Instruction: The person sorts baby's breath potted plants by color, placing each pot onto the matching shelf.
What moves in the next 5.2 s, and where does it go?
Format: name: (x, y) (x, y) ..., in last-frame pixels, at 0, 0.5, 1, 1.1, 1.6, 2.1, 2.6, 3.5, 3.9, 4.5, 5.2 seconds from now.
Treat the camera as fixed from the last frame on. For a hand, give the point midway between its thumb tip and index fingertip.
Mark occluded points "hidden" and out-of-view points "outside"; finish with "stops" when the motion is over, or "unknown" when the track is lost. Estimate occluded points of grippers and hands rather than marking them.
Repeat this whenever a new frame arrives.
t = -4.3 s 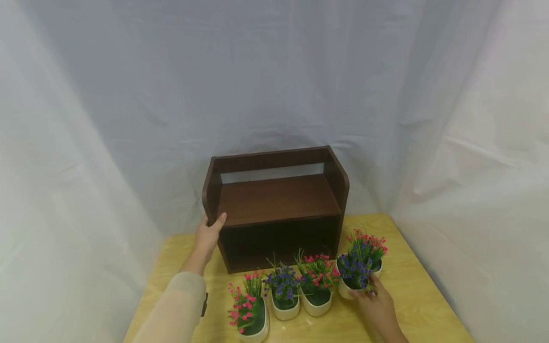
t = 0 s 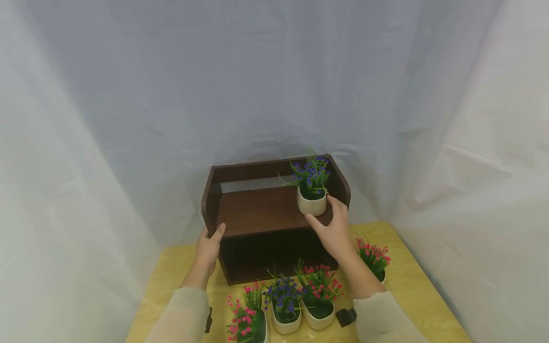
red-pink flowers in white pot: (319, 297) (319, 297) (319, 297) (319, 297) (319, 297) (319, 297) (319, 297) (322, 291) (321, 274) (317, 263) (315, 257)
right hand: (310, 205) (318, 229) (336, 252) (337, 259) (332, 291) (317, 306) (314, 304) (317, 300) (316, 283) (310, 270) (309, 260)

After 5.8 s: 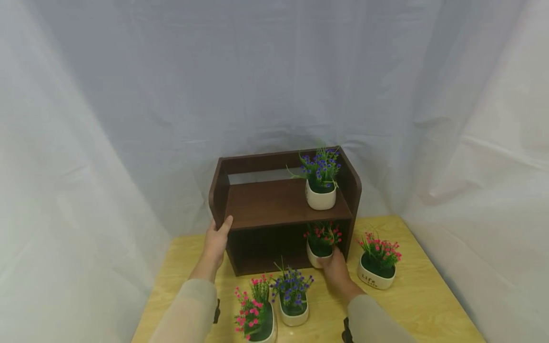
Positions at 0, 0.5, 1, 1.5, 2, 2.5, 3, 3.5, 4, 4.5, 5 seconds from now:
blue flowers in white pot: (293, 296) (293, 296) (293, 296) (293, 296) (293, 296) (293, 296) (293, 296) (293, 296) (292, 296) (292, 295) (289, 285)
right hand: (315, 249) (316, 245) (317, 242) (320, 242) (318, 247) (311, 279) (297, 308) (291, 303) (291, 299) (290, 298) (288, 290)

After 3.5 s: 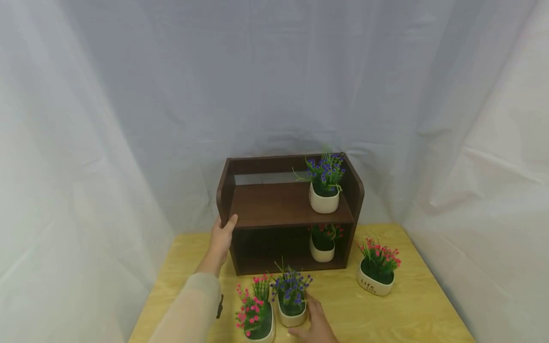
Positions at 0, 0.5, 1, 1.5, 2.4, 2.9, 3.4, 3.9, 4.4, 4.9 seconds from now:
blue flowers in white pot: (292, 297) (292, 298) (291, 297) (290, 286) (282, 235) (280, 216) (273, 204) (268, 196) (264, 191) (262, 187)
right hand: (290, 305) (290, 300) (290, 300) (288, 291) (279, 244) (277, 224) (274, 209) (268, 201) (264, 197) (261, 194)

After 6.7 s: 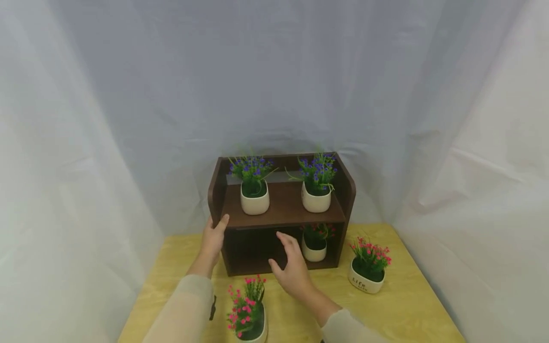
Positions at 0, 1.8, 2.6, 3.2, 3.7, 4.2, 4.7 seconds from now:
pink flowers in white pot: (249, 312) (248, 309) (248, 308) (254, 298) (263, 276) (268, 266) (267, 261)
right hand: (266, 244) (246, 314) (246, 315) (252, 303) (261, 278) (264, 268) (264, 263)

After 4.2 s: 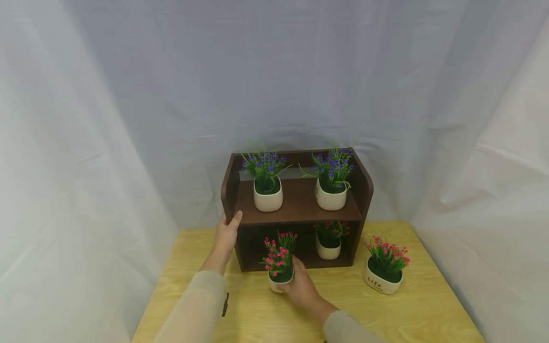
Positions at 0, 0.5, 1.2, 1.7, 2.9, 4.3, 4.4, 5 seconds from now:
pink flowers in white pot: (280, 263) (279, 258) (278, 255) (277, 250) (273, 245) stops
right hand: (276, 265) (276, 259) (275, 255) (273, 252) (269, 245) (293, 261) (296, 266) (328, 298)

